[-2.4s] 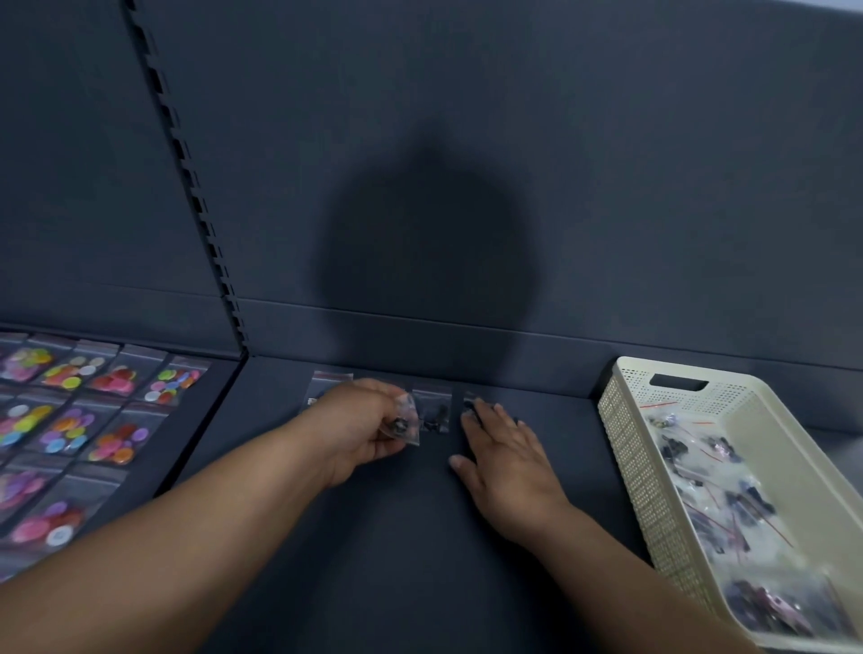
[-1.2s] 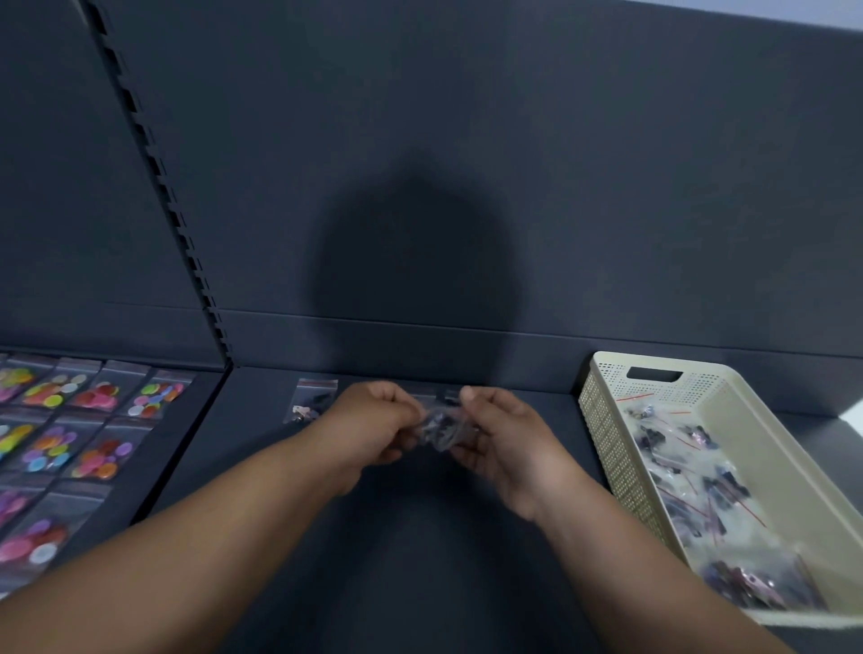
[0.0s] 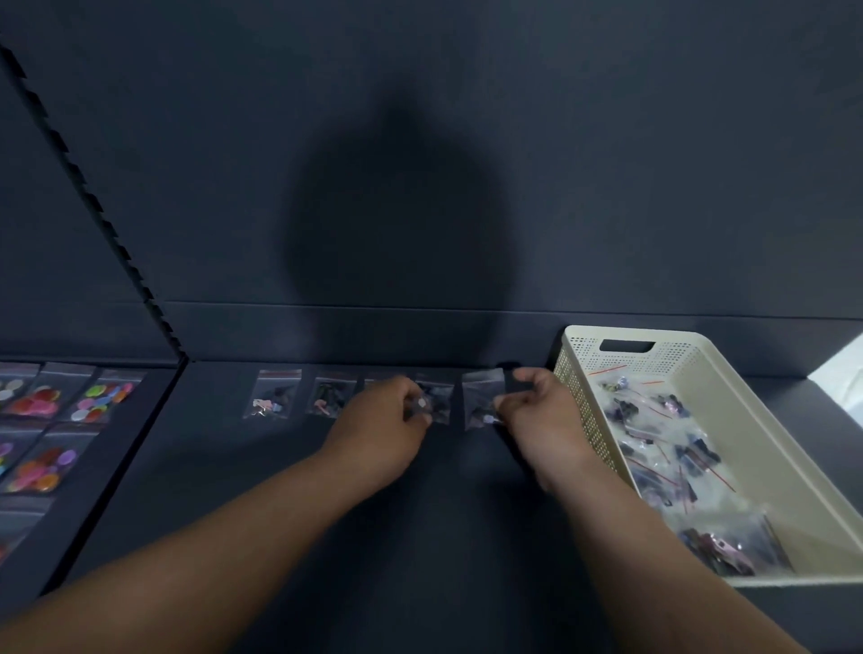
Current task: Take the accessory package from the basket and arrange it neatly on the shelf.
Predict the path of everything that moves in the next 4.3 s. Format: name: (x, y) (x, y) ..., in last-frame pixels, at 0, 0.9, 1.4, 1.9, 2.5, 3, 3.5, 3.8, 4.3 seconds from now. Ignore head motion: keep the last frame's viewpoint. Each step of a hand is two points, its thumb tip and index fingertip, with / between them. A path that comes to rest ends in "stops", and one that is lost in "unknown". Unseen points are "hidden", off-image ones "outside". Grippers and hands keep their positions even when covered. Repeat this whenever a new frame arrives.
small clear bag of metal accessories: hidden hidden hidden hidden (672, 395) (685, 381) (458, 377) (287, 453) (217, 481)
small clear bag of metal accessories: hidden hidden hidden hidden hidden hidden (416, 368) (245, 415) (179, 422)
left hand: (427, 407)/(423, 394) (458, 445)/(457, 393) (479, 413)/(479, 353) (624, 429)/(612, 374) (673, 404)/(645, 339) (704, 405)/(684, 372) (435, 396)/(418, 381) (248, 434)/(225, 435) (150, 429)/(144, 432)
right hand: (497, 399)/(507, 374) (459, 434)/(464, 394) (512, 366)/(504, 330) (621, 482)/(610, 428) (676, 395)/(668, 371) (685, 376)/(683, 365) (454, 393)/(462, 383) (307, 468)/(315, 463) (258, 471)/(256, 471)

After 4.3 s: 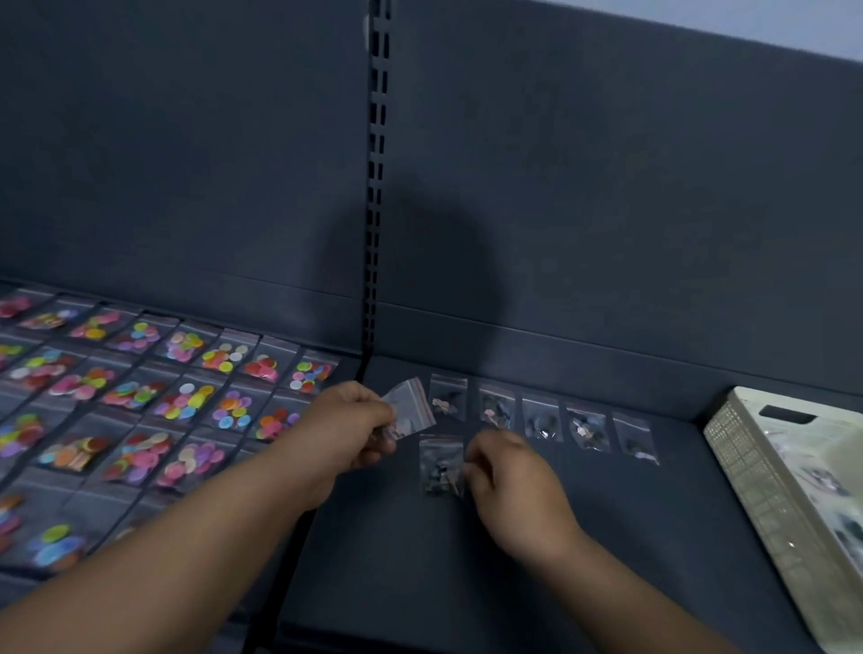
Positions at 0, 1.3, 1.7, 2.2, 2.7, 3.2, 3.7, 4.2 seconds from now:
small clear bag of metal accessories: (407, 409) (474, 423) (501, 475) (494, 464) (506, 475) stops
small clear bag of dark accessories: hidden hidden hidden hidden hidden hidden (805, 517) outside
left hand: (393, 410)/(390, 412) (480, 426)/(467, 425) (453, 452)/(465, 443) (463, 462)/(473, 450) (484, 446)/(490, 418) (767, 470)/(759, 427) outside/(849, 493) outside
right hand: (469, 463)/(466, 464) (475, 434)/(480, 410) (525, 462)/(518, 444) (504, 487)/(484, 472) (536, 456)/(519, 437) (811, 481)/(796, 442) (833, 518)/(822, 517) outside

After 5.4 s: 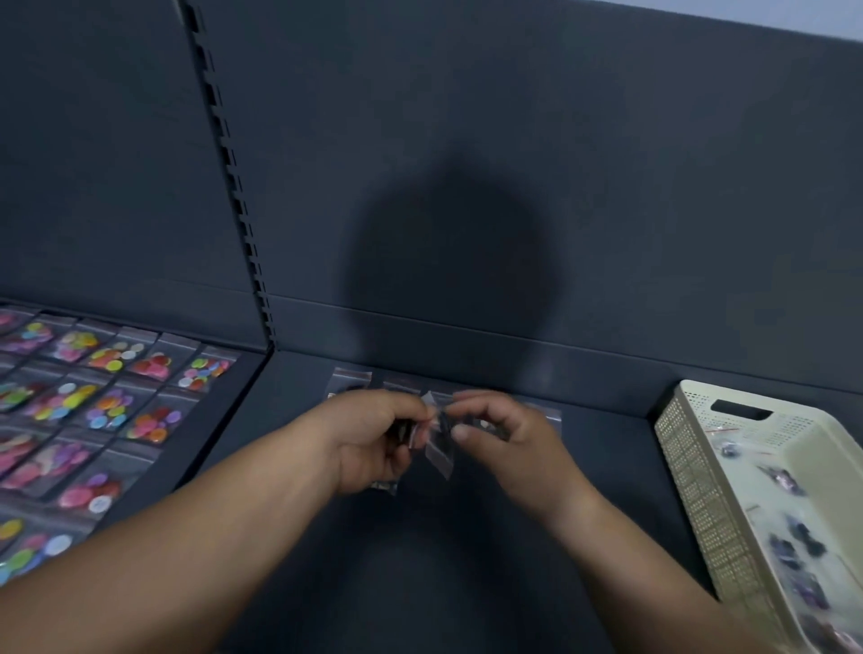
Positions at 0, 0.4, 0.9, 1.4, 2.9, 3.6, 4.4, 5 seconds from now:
small clear bag of dark accessories: (437, 448) (435, 434) (446, 479) (436, 464) (465, 477) (452, 466) (454, 464) (473, 463)
small clear bag of dark accessories: (411, 429) (398, 437) (380, 428) (386, 438) (504, 472) (495, 470) (492, 479) (497, 487)
left hand: (435, 416)/(435, 413) (425, 416)/(425, 419) (362, 427)/(369, 418) (377, 434)/(380, 428) (470, 456)/(467, 456) (445, 478)/(467, 476) (452, 482)/(470, 471) (705, 478)/(701, 427)
right hand: (445, 433)/(443, 408) (442, 429)/(440, 424) (468, 467)/(457, 450) (436, 520)/(421, 462) (509, 476)/(519, 468) (505, 521)/(482, 479) (492, 537)/(483, 464) (727, 478)/(721, 442)

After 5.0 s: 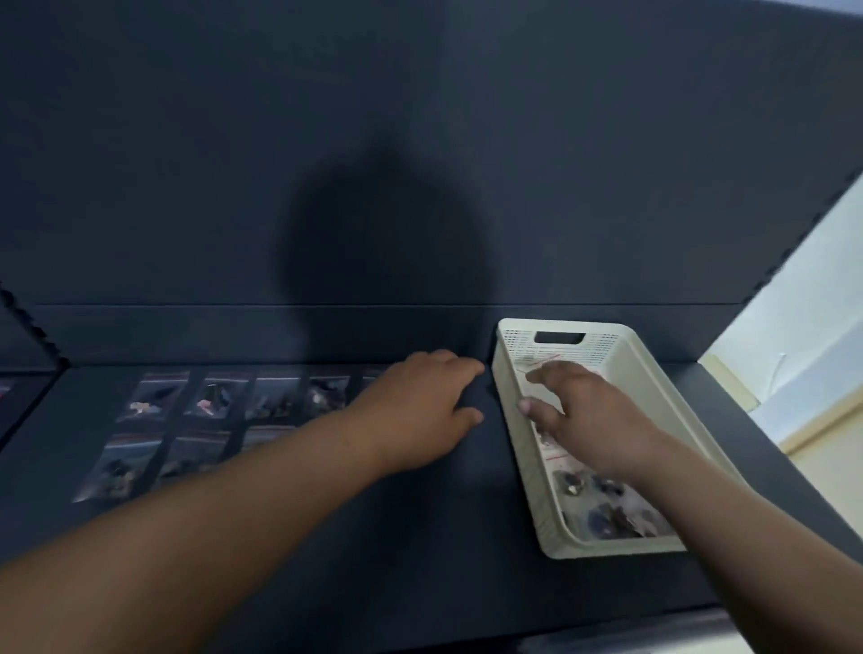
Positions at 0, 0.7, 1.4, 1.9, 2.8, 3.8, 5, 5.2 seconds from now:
small clear bag of purple accessories: hidden (570, 402) (472, 358) (374, 376) (354, 386) (427, 401) hidden hidden
small clear bag of silver accessories: hidden hidden (454, 353) (335, 410) (311, 425) (343, 415) (324, 397) (339, 397)
left hand: (485, 404)/(488, 358) (574, 434)/(549, 372) (462, 374)/(476, 358) (377, 373)/(375, 388) (353, 404)/(345, 388) (354, 403)/(354, 401) (344, 396)/(340, 389) (360, 399)/(356, 392)
right hand: (518, 400)/(521, 369) (560, 417)/(559, 405) (477, 342)/(476, 346) (389, 380)/(389, 368) (356, 378)/(367, 383) (427, 397)/(437, 381) (385, 385)/(379, 400) (359, 407)/(360, 398)

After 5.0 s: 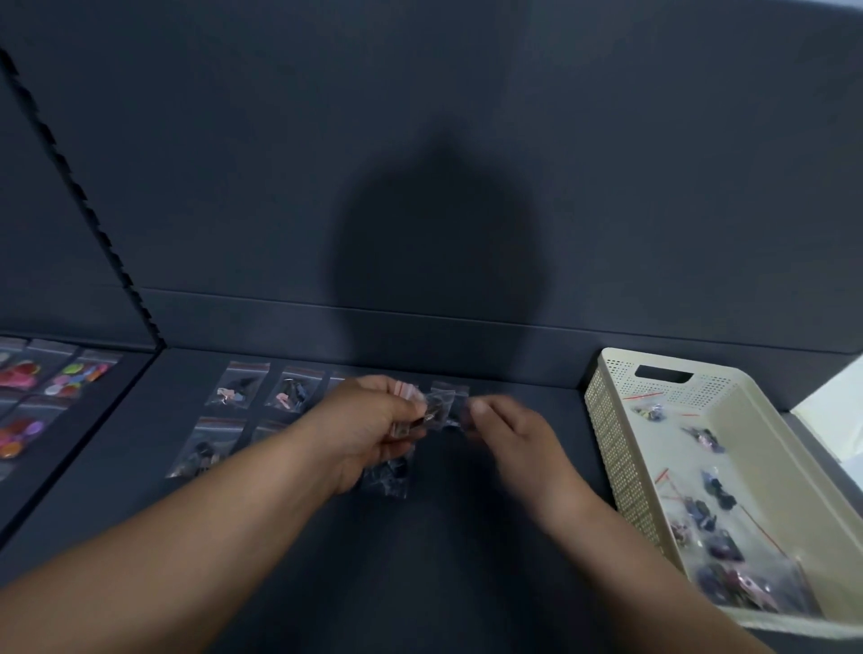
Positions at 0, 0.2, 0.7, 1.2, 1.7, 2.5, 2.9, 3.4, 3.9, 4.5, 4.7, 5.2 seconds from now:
small clear bag of silver accessories: (411, 409) (428, 411) (436, 415) (447, 445) (453, 472) stops
small clear bag of dark blue accessories: hidden hidden hidden hidden hidden hidden hidden hidden (688, 521) (742, 444) (727, 428) (543, 421)
small clear bag of dark metal accessories: hidden hidden hidden hidden hidden hidden hidden hidden hidden hidden (697, 398) (514, 395)
left hand: (426, 408)/(425, 401) (444, 414)/(443, 407) (440, 438)/(443, 427) (451, 448)/(439, 444) (399, 455)/(418, 449) (400, 463)/(422, 447) (437, 427)/(448, 411) (622, 468)/(624, 413) (689, 548)/(677, 431) (713, 472)/(689, 399) (709, 422)/(684, 408) (518, 406)/(516, 407)
right hand: (468, 403)/(459, 416) (443, 422)/(445, 413) (445, 419)/(456, 424) (450, 428)/(456, 427) (475, 460)/(471, 446) (441, 474)/(437, 454) (477, 431)/(471, 404) (686, 478)/(679, 430) (680, 534)/(674, 516) (752, 420)/(764, 439) (712, 388)/(732, 399) (545, 441)/(560, 435)

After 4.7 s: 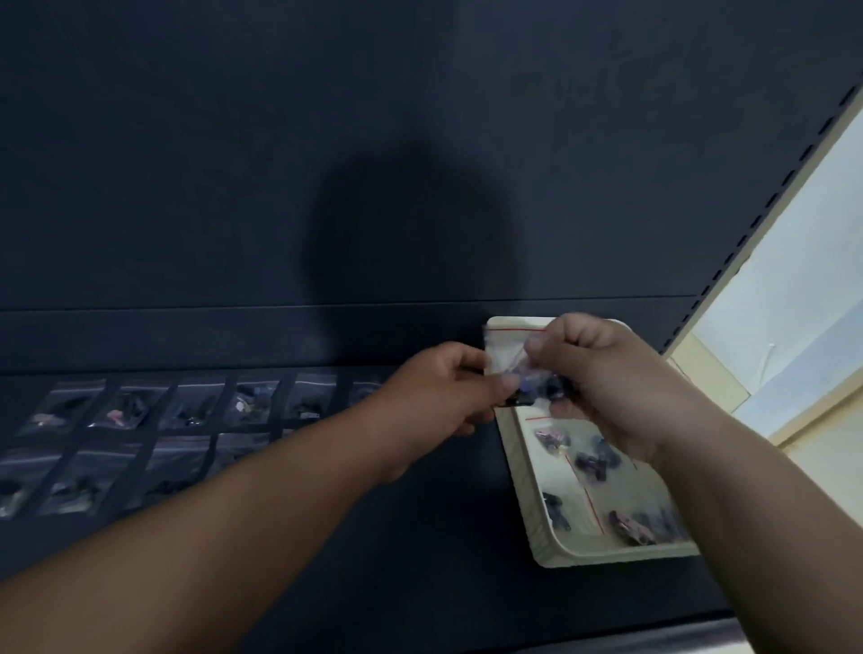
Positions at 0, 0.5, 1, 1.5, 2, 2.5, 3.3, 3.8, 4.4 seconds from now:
small clear bag of dark blue accessories: (534, 382) (377, 400) (364, 459) (359, 460) stops
small clear bag of dark metal accessories: (508, 356) (351, 379) (313, 392) (298, 394) (318, 412) (246, 404) (157, 474) (12, 555) outside
left hand: (517, 378)/(505, 368) (352, 388)/(342, 389) (306, 390)/(294, 393) (292, 395)/(279, 397) (315, 416)/(302, 415) (242, 414)/(233, 407) (117, 520)/(107, 504) outside outside
right hand: (521, 344)/(534, 353) (383, 420)/(390, 412) (386, 454)/(400, 444) (359, 479)/(346, 452) (310, 418)/(306, 431) (340, 436)/(347, 397) (115, 515)/(103, 509) outside outside

